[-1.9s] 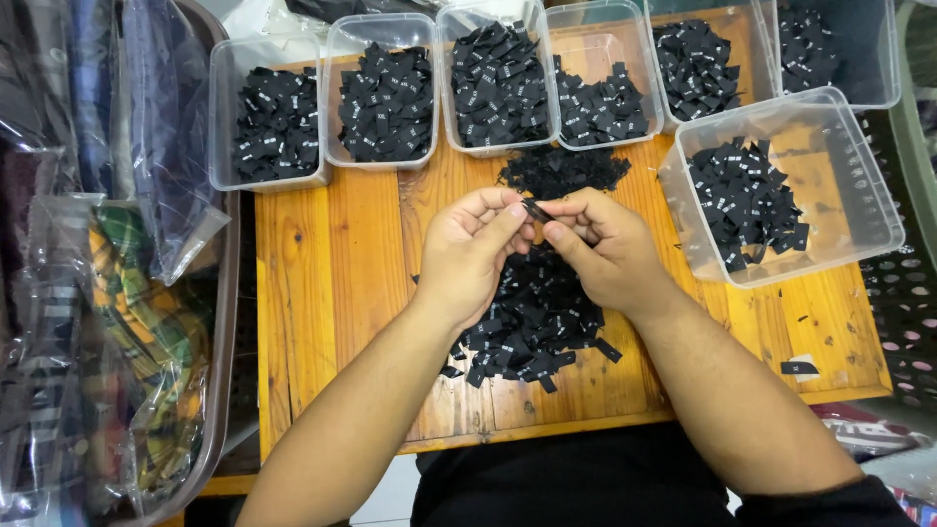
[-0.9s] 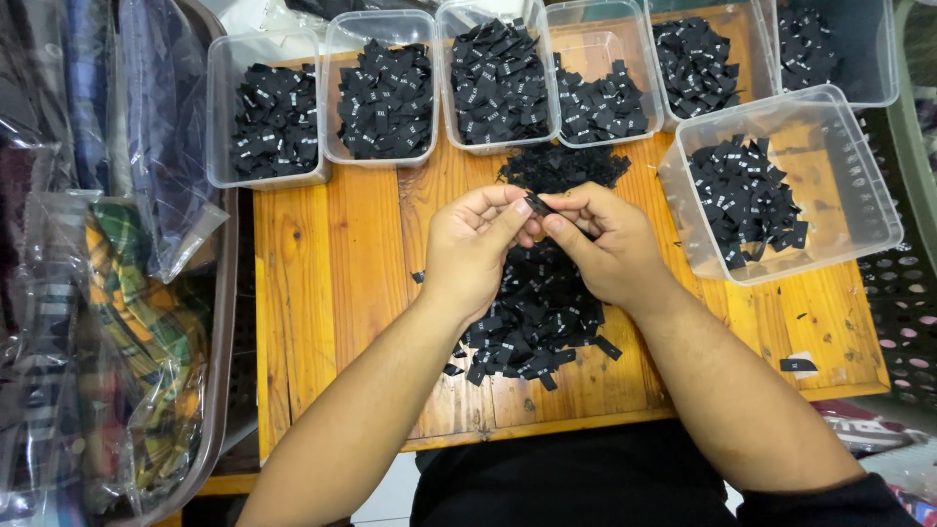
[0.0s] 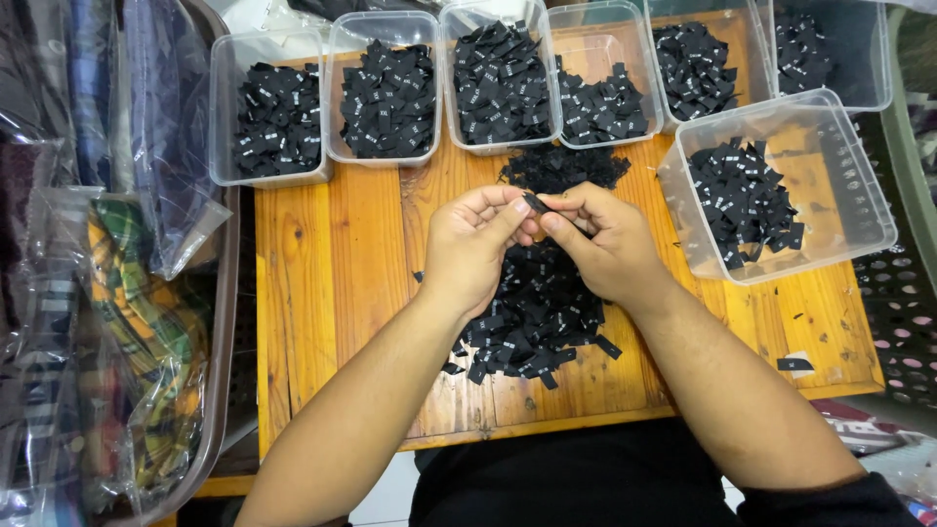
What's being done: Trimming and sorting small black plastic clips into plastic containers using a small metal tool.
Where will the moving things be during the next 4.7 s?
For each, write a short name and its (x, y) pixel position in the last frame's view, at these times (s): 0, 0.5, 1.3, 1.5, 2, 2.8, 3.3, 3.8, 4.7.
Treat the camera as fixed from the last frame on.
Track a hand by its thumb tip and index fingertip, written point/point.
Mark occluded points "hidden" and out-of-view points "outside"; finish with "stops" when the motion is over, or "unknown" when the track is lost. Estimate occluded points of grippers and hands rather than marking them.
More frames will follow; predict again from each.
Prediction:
black metal thread snips: (549, 211) (550, 204) (598, 210) (598, 211) (562, 224) (565, 225) (566, 224) (566, 224) (600, 215)
small black fabric label: (529, 198) (530, 196) (550, 213) (553, 210) (544, 214) (543, 217) (544, 216) (543, 216) (555, 219)
left hand: (524, 201)/(528, 195) (522, 199)/(523, 192) (542, 223)/(546, 198) (545, 225)/(547, 202) (539, 220)/(544, 213) (537, 220)/(541, 212) (538, 220)/(540, 212) (534, 219)/(539, 211) (546, 226)/(555, 208)
right hand: (547, 217)/(543, 202) (553, 208)/(546, 194) (566, 221)/(563, 209) (563, 218)/(562, 212) (565, 217)/(549, 234) (557, 219)/(551, 236) (557, 219)/(550, 235) (557, 221)/(552, 237) (565, 213)/(564, 209)

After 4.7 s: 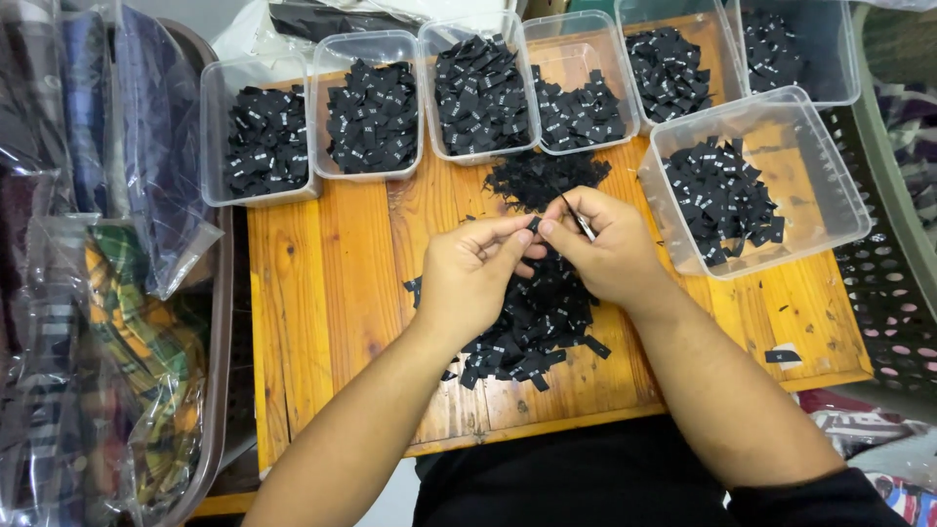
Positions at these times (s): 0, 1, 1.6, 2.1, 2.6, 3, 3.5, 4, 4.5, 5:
black metal thread snips: (578, 218) (824, 205) (616, 288) (575, 211) (535, 223) (534, 229) (550, 241) (549, 240) (547, 229) (517, 228)
left hand: (525, 231)/(533, 213) (493, 223)/(499, 202) (467, 246)/(471, 252) (484, 247)/(505, 238) (489, 272)/(501, 266) (472, 258)/(494, 242) (491, 247)/(512, 227) (468, 246)/(482, 230) (466, 224)/(464, 223) (472, 234)/(476, 216)
right hand: (545, 218)/(544, 214) (787, 171)/(774, 141) (627, 310)/(636, 315) (577, 225)/(579, 219) (544, 234)/(549, 236) (553, 243)/(554, 242) (569, 249)/(552, 240) (567, 245)/(545, 235) (561, 240)/(543, 228) (538, 236)/(517, 222)

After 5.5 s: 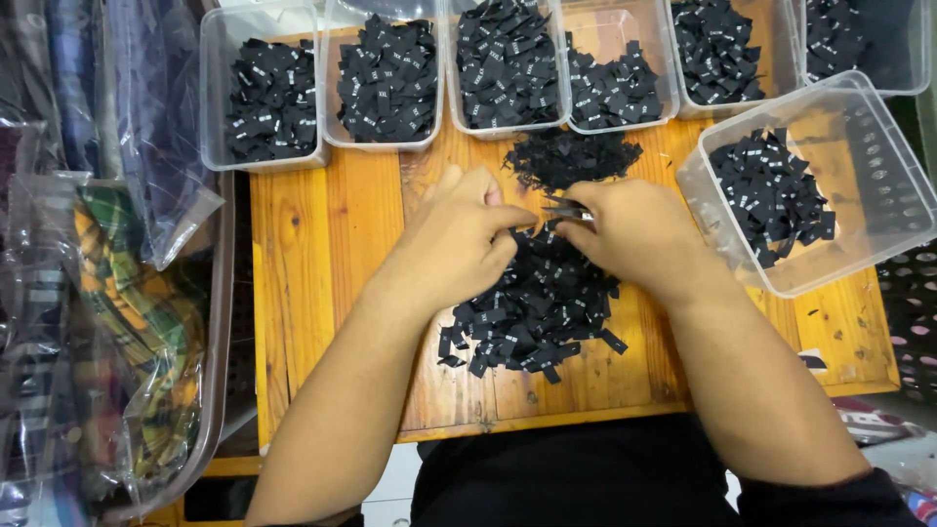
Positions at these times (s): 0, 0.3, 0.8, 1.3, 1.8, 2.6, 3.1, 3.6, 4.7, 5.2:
black metal thread snips: (567, 209) (561, 209) (562, 205) (579, 172) (556, 211) (539, 213) (533, 214) (560, 214) (553, 221) (560, 213)
left hand: (507, 238)/(529, 227) (510, 241)/(519, 231) (536, 228)/(532, 215) (530, 189)/(525, 189) (498, 221)/(494, 226) (496, 285)/(494, 287) (494, 286)/(492, 289) (495, 256)/(498, 259) (515, 294)/(510, 290) (513, 309)/(506, 307)
right hand: (572, 223)/(577, 217) (569, 223)/(576, 216) (574, 221)/(577, 211) (583, 186)/(581, 159) (564, 220)/(552, 213) (551, 219)/(533, 210) (548, 222)/(515, 203) (571, 226)/(544, 212) (560, 233)/(543, 232) (571, 224)/(541, 201)

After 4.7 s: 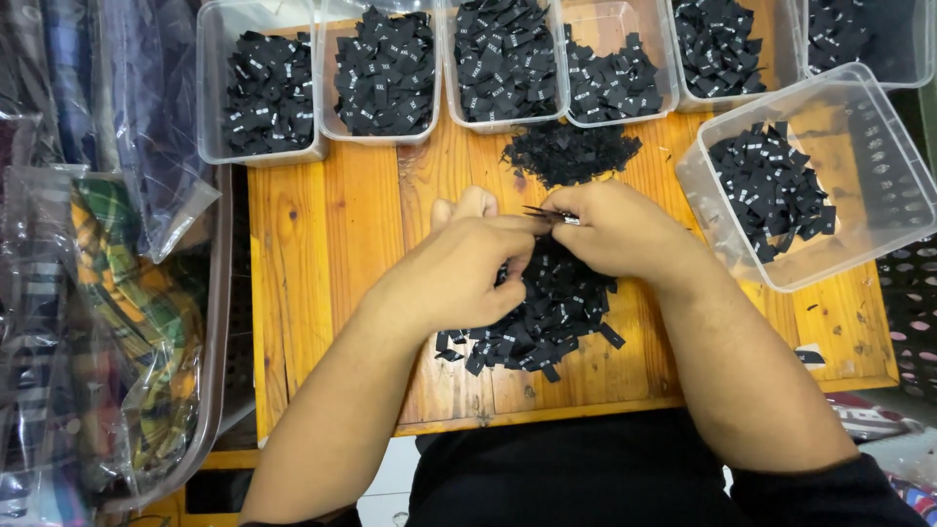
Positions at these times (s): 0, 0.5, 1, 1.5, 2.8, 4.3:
black metal thread snips: (552, 215) (559, 207) (545, 207) (544, 209) hidden (575, 222)
small black fabric label: hidden hidden hidden hidden (499, 189) (509, 208)
left hand: (513, 288)/(508, 283) (511, 303)/(504, 301) (467, 250)/(458, 253) (463, 225)/(459, 225) (481, 194)/(479, 194) (490, 214)/(489, 211)
right hand: (559, 227)/(542, 226) (570, 218)/(540, 195) (552, 217)/(519, 201) (555, 221)/(518, 191) outside/(918, 362) (574, 236)/(587, 167)

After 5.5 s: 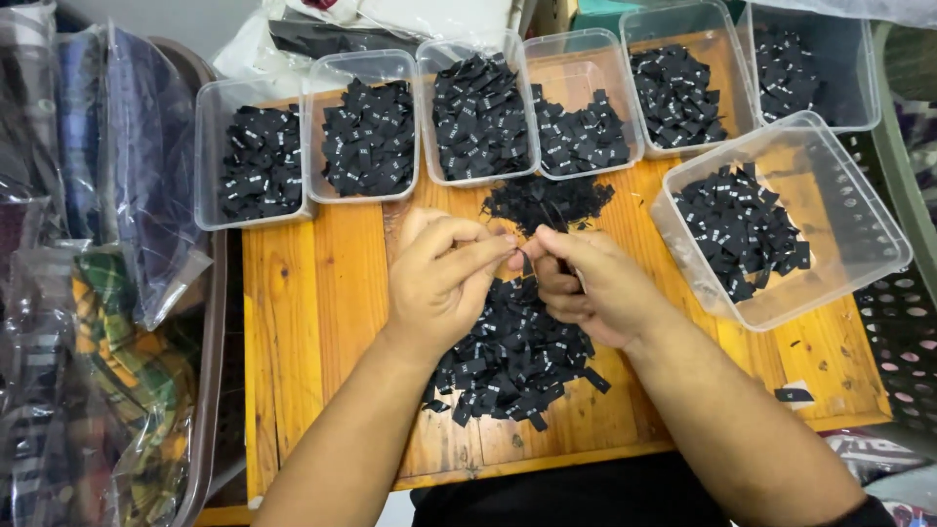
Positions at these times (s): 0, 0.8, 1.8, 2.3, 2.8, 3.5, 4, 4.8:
black metal thread snips: (568, 268) (576, 240) (532, 252) (535, 259) (534, 262) (536, 262) (538, 263) (537, 250)
small black fabric label: (524, 256) (514, 235) (496, 239) (507, 249) (507, 251) (507, 250) (509, 250) (510, 240)
left hand: (502, 241)/(515, 244) (502, 245)/(507, 232) (485, 242)/(491, 232) (497, 252)/(503, 244) (500, 255)/(506, 247) (501, 252)/(510, 247) stops
right hand: (538, 242)/(525, 260) (526, 247)/(538, 220) (537, 267)/(534, 241) (533, 269)/(529, 246) (527, 268)/(526, 250) (527, 268)/(526, 252) (528, 269)/(527, 253) (525, 256)/(522, 243)

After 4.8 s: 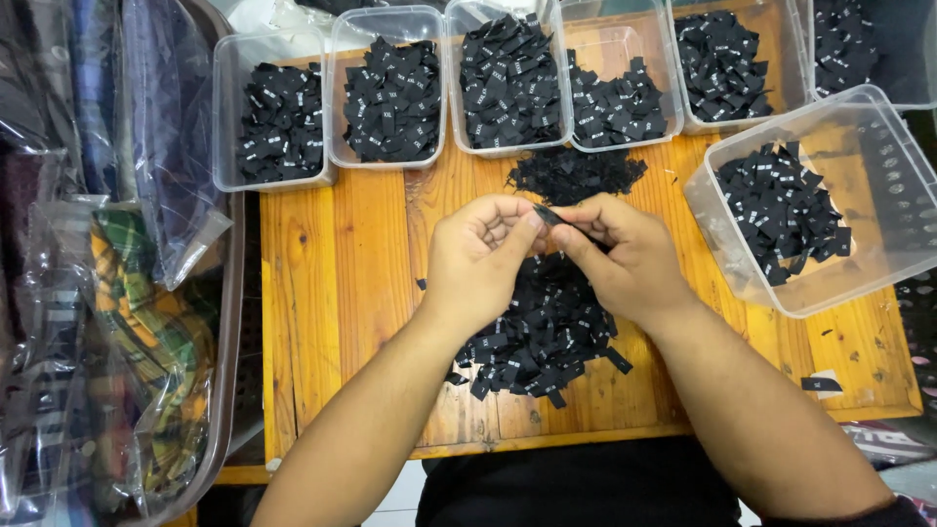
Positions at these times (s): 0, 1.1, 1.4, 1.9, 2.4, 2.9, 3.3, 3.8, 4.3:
black metal thread snips: (568, 224) (593, 206) (593, 211) (584, 209) (613, 219) (591, 235) (586, 224) (618, 190) (626, 186)
small black fabric label: (542, 212) (532, 215) (536, 218) (535, 218) (531, 224) (542, 235) (541, 221) (518, 225) (533, 224)
left hand: (535, 216)/(544, 213) (524, 224)/(527, 198) (527, 224)/(525, 195) (526, 225)/(527, 213) (526, 226)/(535, 217) (538, 241)/(533, 196) (544, 231)/(533, 210) (528, 230)/(512, 227) (531, 228)/(529, 214)
right hand: (556, 230)/(553, 215) (578, 212)/(578, 186) (580, 213)/(587, 177) (573, 213)/(588, 177) (583, 213)/(580, 201) (553, 236)/(554, 227) (557, 227)/(553, 208) (619, 210)/(608, 196) (625, 201)/(613, 188)

